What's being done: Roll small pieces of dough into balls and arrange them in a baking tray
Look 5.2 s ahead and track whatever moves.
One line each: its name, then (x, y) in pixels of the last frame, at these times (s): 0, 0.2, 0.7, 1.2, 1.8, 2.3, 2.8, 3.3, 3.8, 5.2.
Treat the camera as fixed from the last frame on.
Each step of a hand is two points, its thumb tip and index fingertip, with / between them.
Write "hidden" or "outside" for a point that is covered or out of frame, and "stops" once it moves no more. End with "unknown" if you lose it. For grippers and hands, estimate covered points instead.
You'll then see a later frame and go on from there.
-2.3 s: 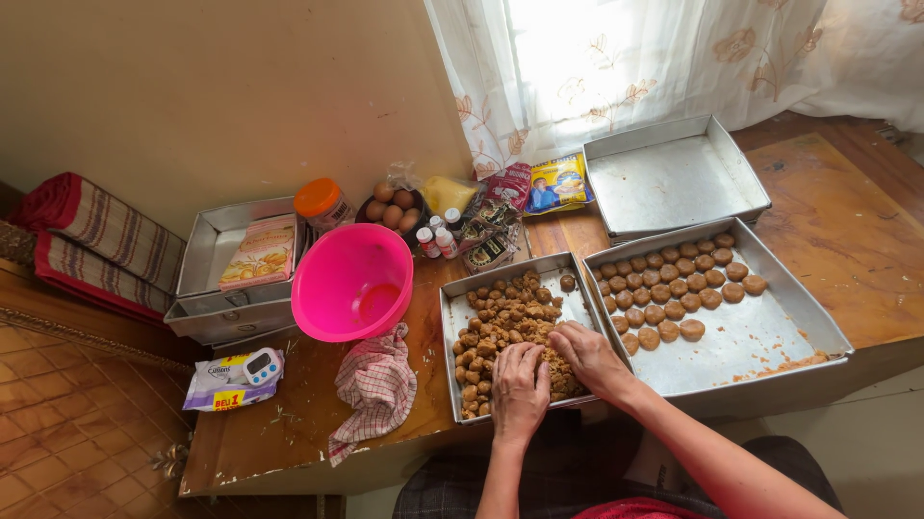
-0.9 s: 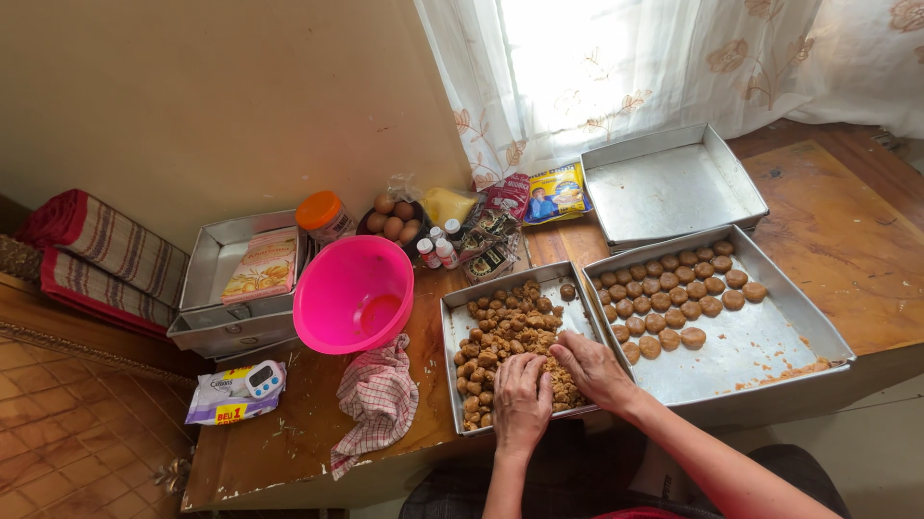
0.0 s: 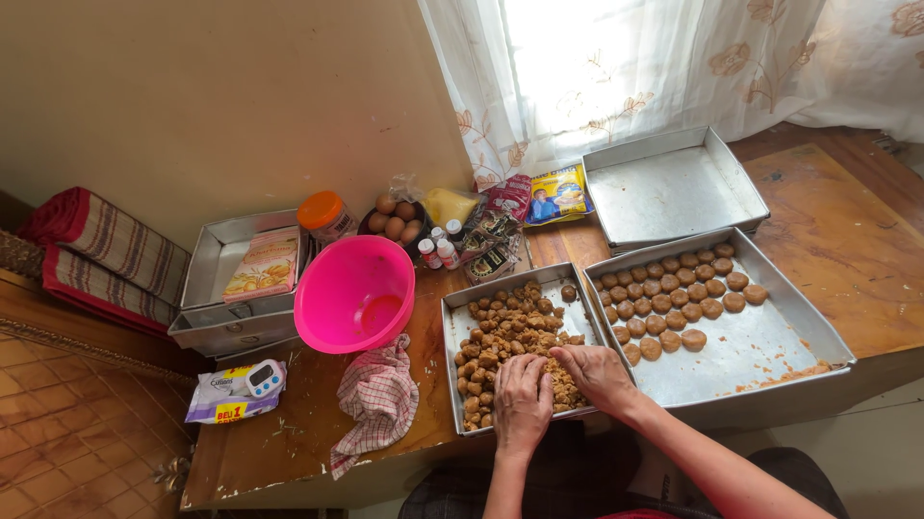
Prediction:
right hand: (555, 354)/(575, 370) (552, 349)/(554, 354) (548, 352)/(555, 357) (553, 350)/(546, 334) (548, 353)/(550, 352) (546, 356)/(554, 358) (553, 349)/(560, 359) (553, 350)/(547, 340) (554, 346)/(548, 344) (550, 350)/(555, 353)

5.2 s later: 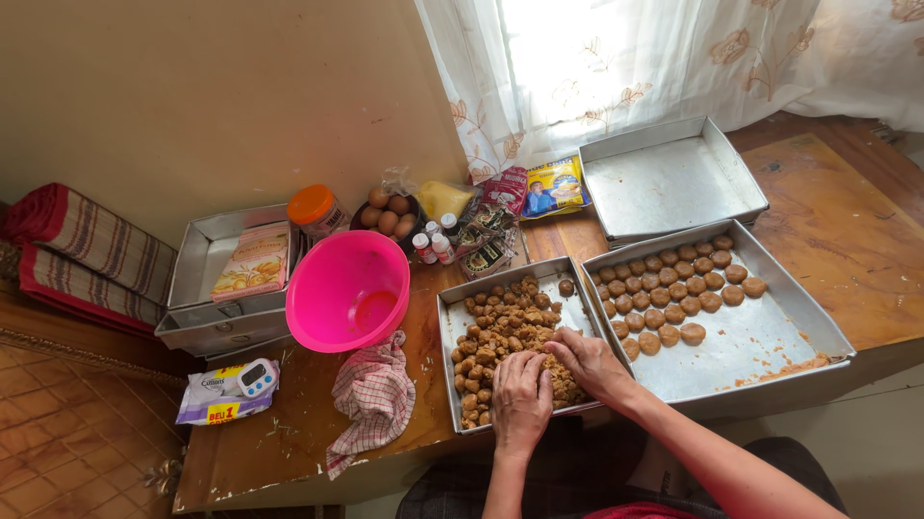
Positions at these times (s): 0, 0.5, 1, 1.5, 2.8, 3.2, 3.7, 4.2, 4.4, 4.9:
small brown dough ball: hidden hidden hidden hidden (539, 351) (537, 353) (714, 304) (707, 322) stops
left hand: (545, 373)/(542, 355) (546, 371)/(542, 355) (554, 360)/(546, 354) (550, 355)/(554, 356) (537, 355)/(537, 340) (537, 353)/(534, 344) (546, 359)/(542, 345) (538, 357)/(539, 343) (536, 362)/(537, 343) (531, 365)/(535, 351)
right hand: (549, 347)/(553, 349) (546, 349)/(535, 335) (547, 362)/(533, 339) (543, 366)/(531, 347) (540, 360)/(539, 340) (538, 358)/(531, 344) (709, 312)/(714, 296) (704, 317)/(710, 308) (652, 321)/(652, 305) (550, 363)/(545, 332)

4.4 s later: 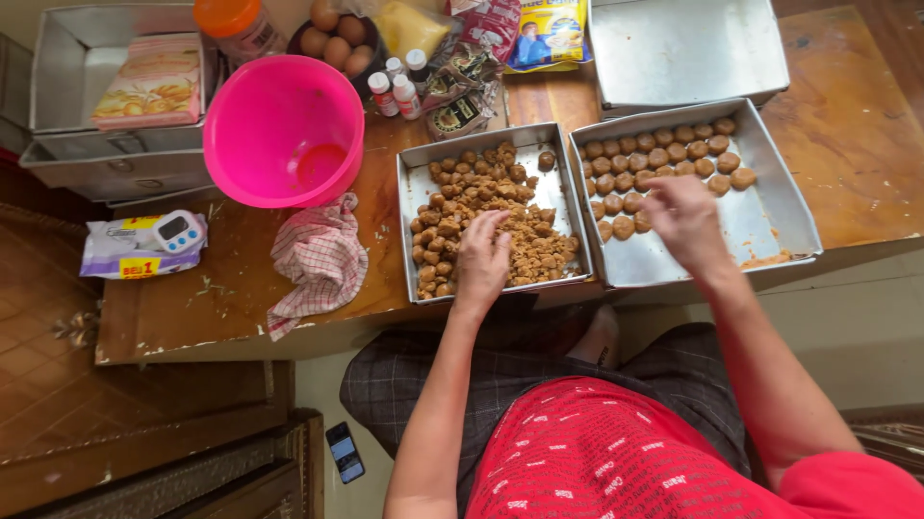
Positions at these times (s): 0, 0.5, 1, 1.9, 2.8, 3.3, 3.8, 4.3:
right hand: (637, 201)/(642, 185) (520, 238)/(518, 206) (510, 233)/(520, 205) (513, 231)/(529, 221) (510, 215)/(505, 199) (521, 205)/(522, 218) (515, 208)/(514, 210) (524, 198)/(531, 225)

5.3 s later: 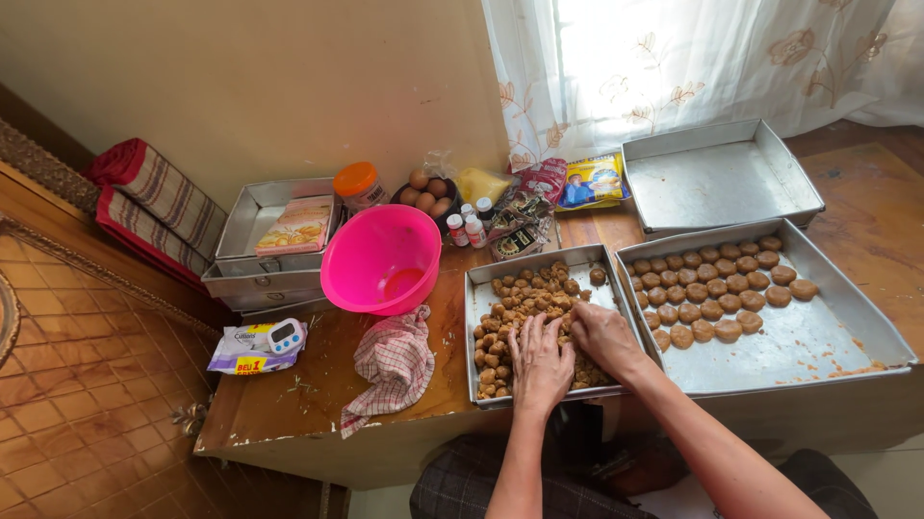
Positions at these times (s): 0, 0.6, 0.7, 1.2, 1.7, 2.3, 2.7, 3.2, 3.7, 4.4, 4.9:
left hand: (567, 350)/(562, 324) (569, 345)/(562, 323) (569, 345)/(561, 323) (568, 344)/(561, 323) (569, 346)/(560, 322) (571, 345)/(560, 322) (571, 345)/(561, 324) (569, 344)/(560, 325) (571, 348)/(561, 327) (563, 333)/(558, 318) (553, 332)/(553, 327)
right hand: (573, 319)/(574, 322) (575, 307)/(567, 296) (569, 314)/(565, 294) (568, 307)/(568, 301) (569, 319)/(565, 299) (564, 308)/(577, 330) (568, 311)/(557, 298) (569, 309)/(567, 311) (559, 313)/(557, 318) (555, 334)/(539, 311) (559, 337)/(559, 338)

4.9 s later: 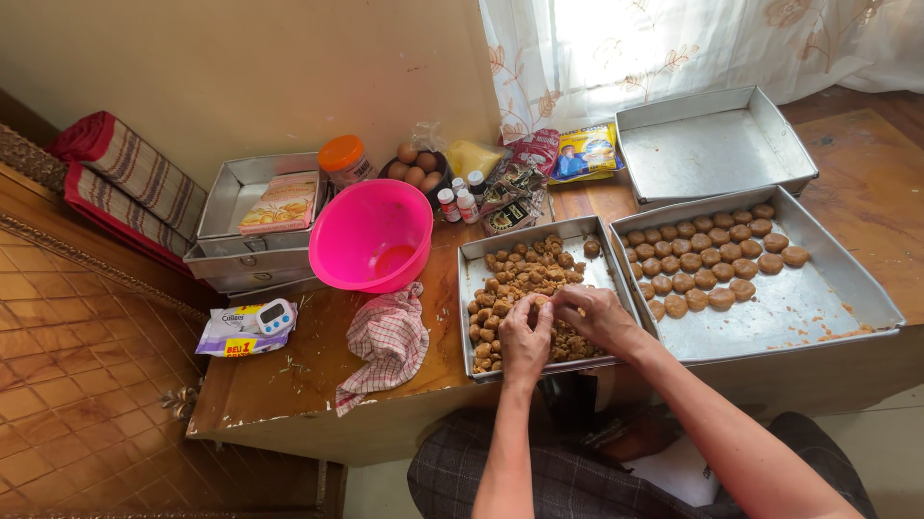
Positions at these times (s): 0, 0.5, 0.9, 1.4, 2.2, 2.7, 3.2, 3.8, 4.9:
left hand: (548, 305)/(548, 301) (536, 299)/(538, 298) (552, 302)/(547, 294) (544, 307)/(549, 310) (555, 303)/(552, 300) (553, 308)/(552, 302) (550, 306)/(549, 295) (565, 319)/(546, 298) (561, 317)/(548, 299)
right hand: (554, 310)/(554, 311) (549, 306)/(537, 287) (551, 306)/(545, 303) (554, 300)/(549, 306) (561, 285)/(557, 291) (569, 282)/(565, 290) (565, 276)/(565, 294) (568, 278)/(562, 286) (560, 286)/(556, 276)

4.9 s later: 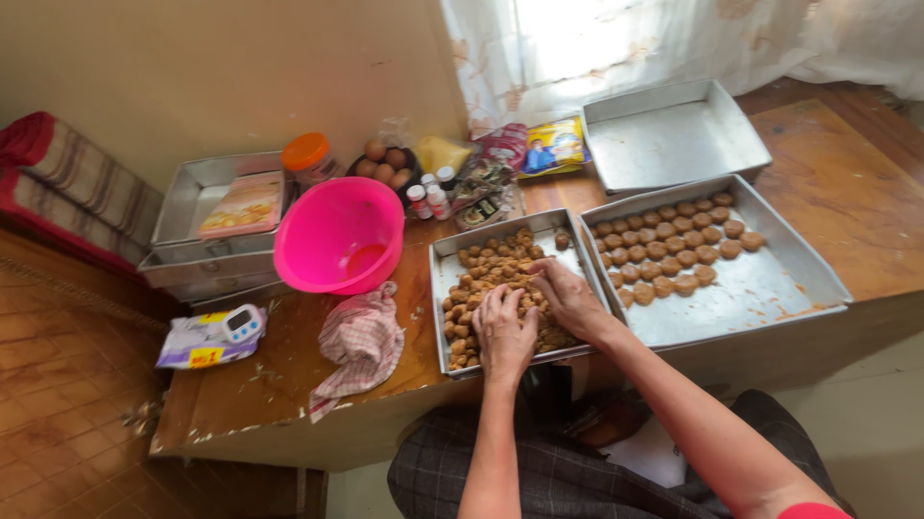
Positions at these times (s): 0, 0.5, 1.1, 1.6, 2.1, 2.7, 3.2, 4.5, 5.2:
left hand: (537, 309)/(523, 292) (533, 315)/(516, 281) (527, 306)/(517, 282) (530, 304)/(518, 290) (531, 305)/(522, 289) (531, 309)/(524, 293) (534, 306)/(527, 290) (536, 306)/(530, 292) (528, 287)/(519, 276)
right hand: (535, 279)/(530, 269) (526, 286)/(525, 279) (518, 287)/(511, 293) (534, 290)/(529, 295) (534, 292)/(538, 289) (539, 290)/(534, 283) (533, 279)/(525, 279) (543, 271)/(539, 280) (535, 273)/(533, 241)

